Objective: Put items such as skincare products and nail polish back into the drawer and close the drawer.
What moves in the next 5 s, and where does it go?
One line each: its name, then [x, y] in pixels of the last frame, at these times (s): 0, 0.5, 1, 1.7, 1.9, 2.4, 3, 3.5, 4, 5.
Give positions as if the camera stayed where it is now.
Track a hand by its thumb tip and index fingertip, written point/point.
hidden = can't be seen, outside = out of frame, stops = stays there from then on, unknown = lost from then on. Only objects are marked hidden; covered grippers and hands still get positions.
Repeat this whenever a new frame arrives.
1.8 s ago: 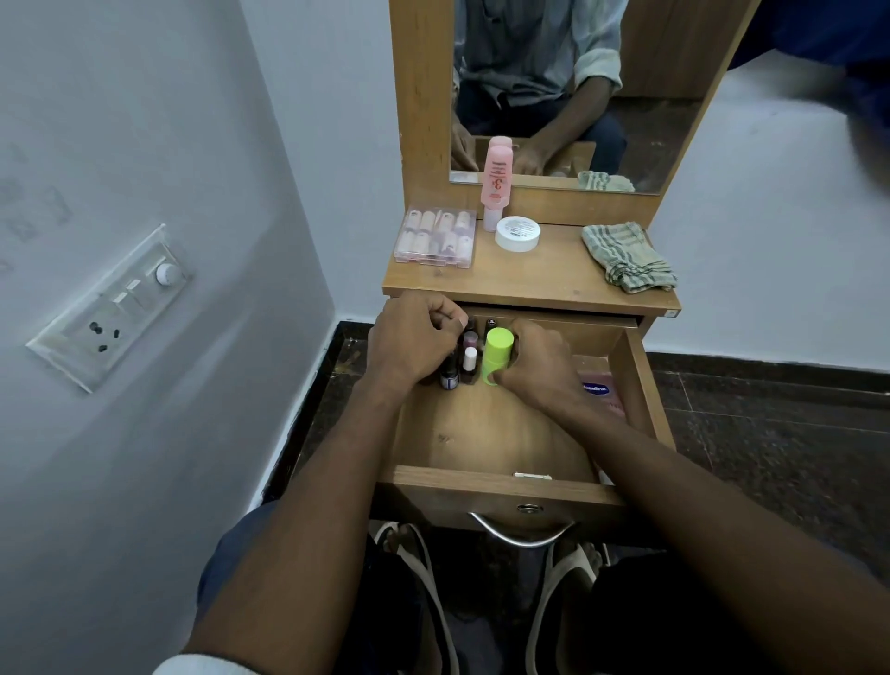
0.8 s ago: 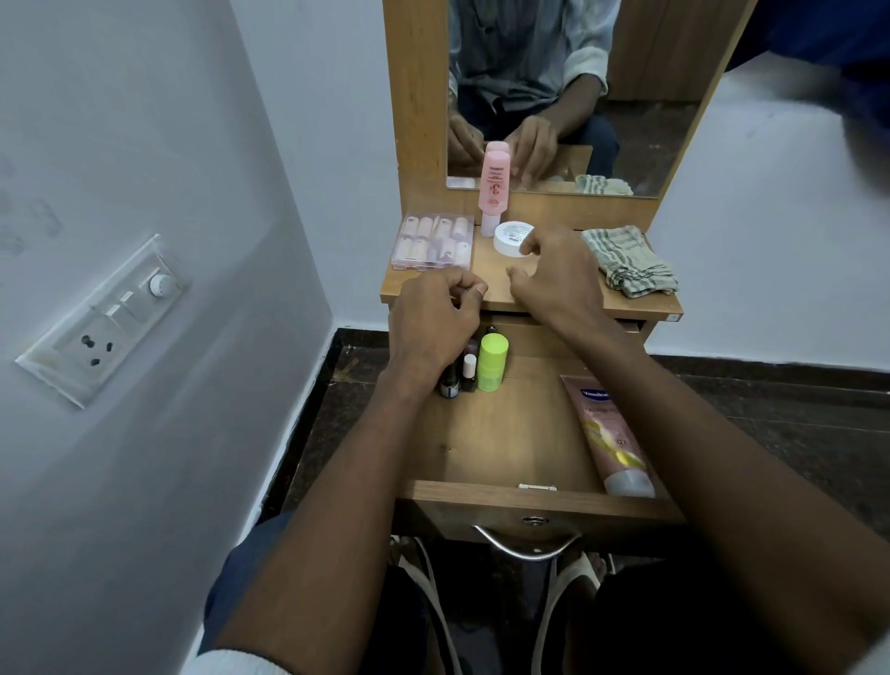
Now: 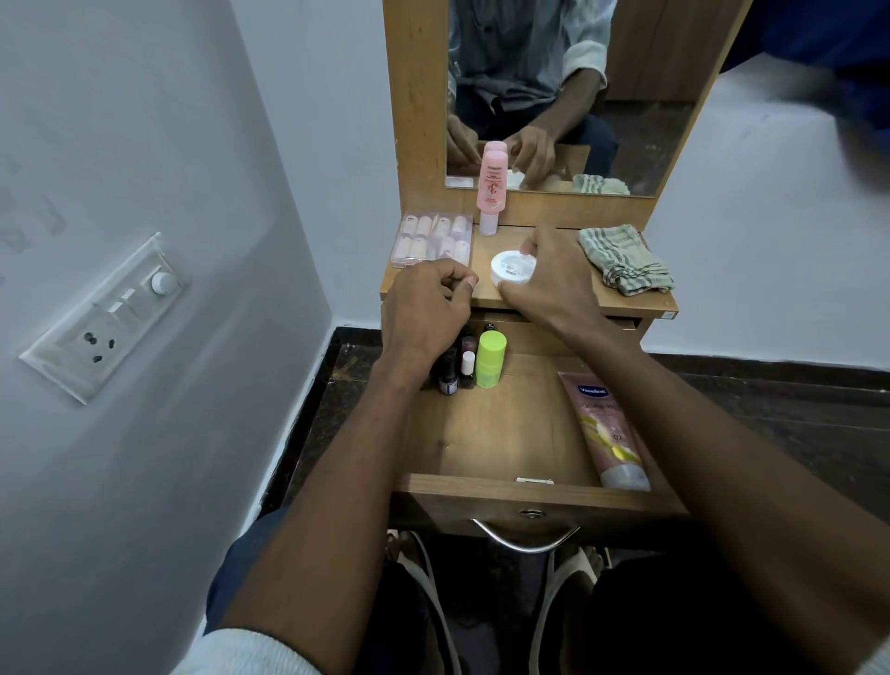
round white cream jar: [512, 270] [462, 408] [432, 457] stops
small pink bottle: [492, 189] [492, 189] [492, 189] [492, 189] [492, 189] [492, 185] [492, 184] [533, 277] [553, 412] [566, 442]
left hand: [468, 278]/[473, 282] [449, 317]/[455, 322] [444, 341]/[440, 358] [458, 313]/[460, 321] [461, 285]/[461, 291] [472, 208]/[475, 202] [475, 186]/[476, 175] [514, 251]/[518, 235] [551, 387]/[534, 395] [567, 442]/[557, 426]
right hand: [502, 283]/[527, 257] [457, 431]/[471, 385] [441, 470]/[433, 435] [485, 379]/[475, 388] [505, 311]/[496, 312] [485, 216]/[517, 194] [482, 192]/[505, 186] [527, 295]/[546, 285] [562, 414]/[562, 403] [582, 397]/[571, 398]

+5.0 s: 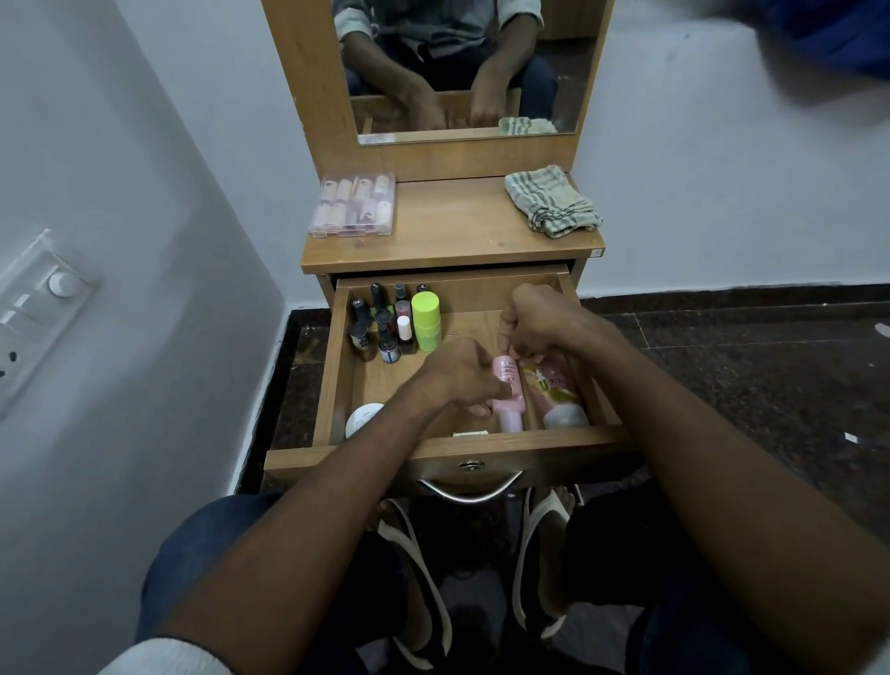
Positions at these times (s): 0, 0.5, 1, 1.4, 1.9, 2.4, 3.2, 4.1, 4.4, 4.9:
clear box of pink tubes: [353, 205] [353, 205] [353, 205] [329, 205] [346, 218] [370, 224] [428, 391] [429, 414] stops
left hand: [508, 392]/[496, 377] [468, 350]/[463, 358] [355, 229]/[361, 226] [346, 225]/[338, 212] [340, 237]/[332, 225] [386, 238]/[349, 211] [413, 376]/[418, 362] [389, 358]/[413, 364] [386, 355]/[406, 360] [399, 382]/[411, 376]
right hand: [520, 345]/[510, 348] [494, 330]/[493, 332] [397, 219]/[395, 220] [381, 214]/[384, 207] [399, 223]/[418, 208] [409, 239]/[450, 180] [480, 375]/[466, 345] [469, 362]/[460, 358] [507, 345]/[481, 351] [509, 366]/[478, 363]

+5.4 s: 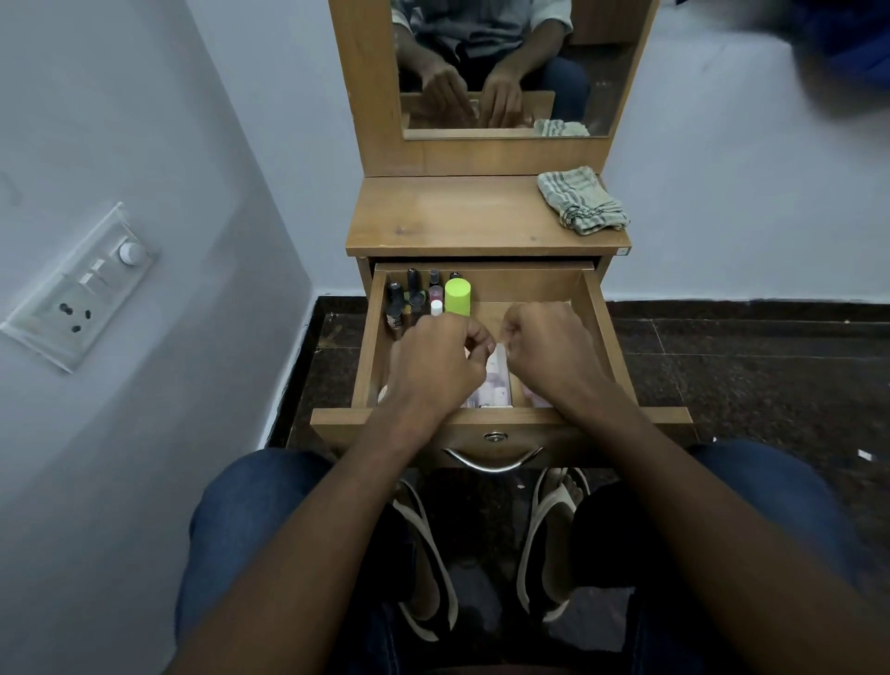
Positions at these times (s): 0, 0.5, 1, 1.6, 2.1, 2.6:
wooden drawer with metal handle: [492, 381] [490, 373] [491, 329] [485, 299] [485, 283] [483, 277]
left hand: [484, 344]/[490, 345] [474, 336]/[478, 334] [460, 260]/[463, 236] [469, 288]/[446, 209] [464, 262]/[428, 192] [461, 275]/[441, 200]
right hand: [524, 345]/[511, 347] [511, 341]/[509, 346] [527, 265]/[518, 245] [493, 286]/[499, 222] [494, 261]/[521, 205] [509, 265]/[513, 196]

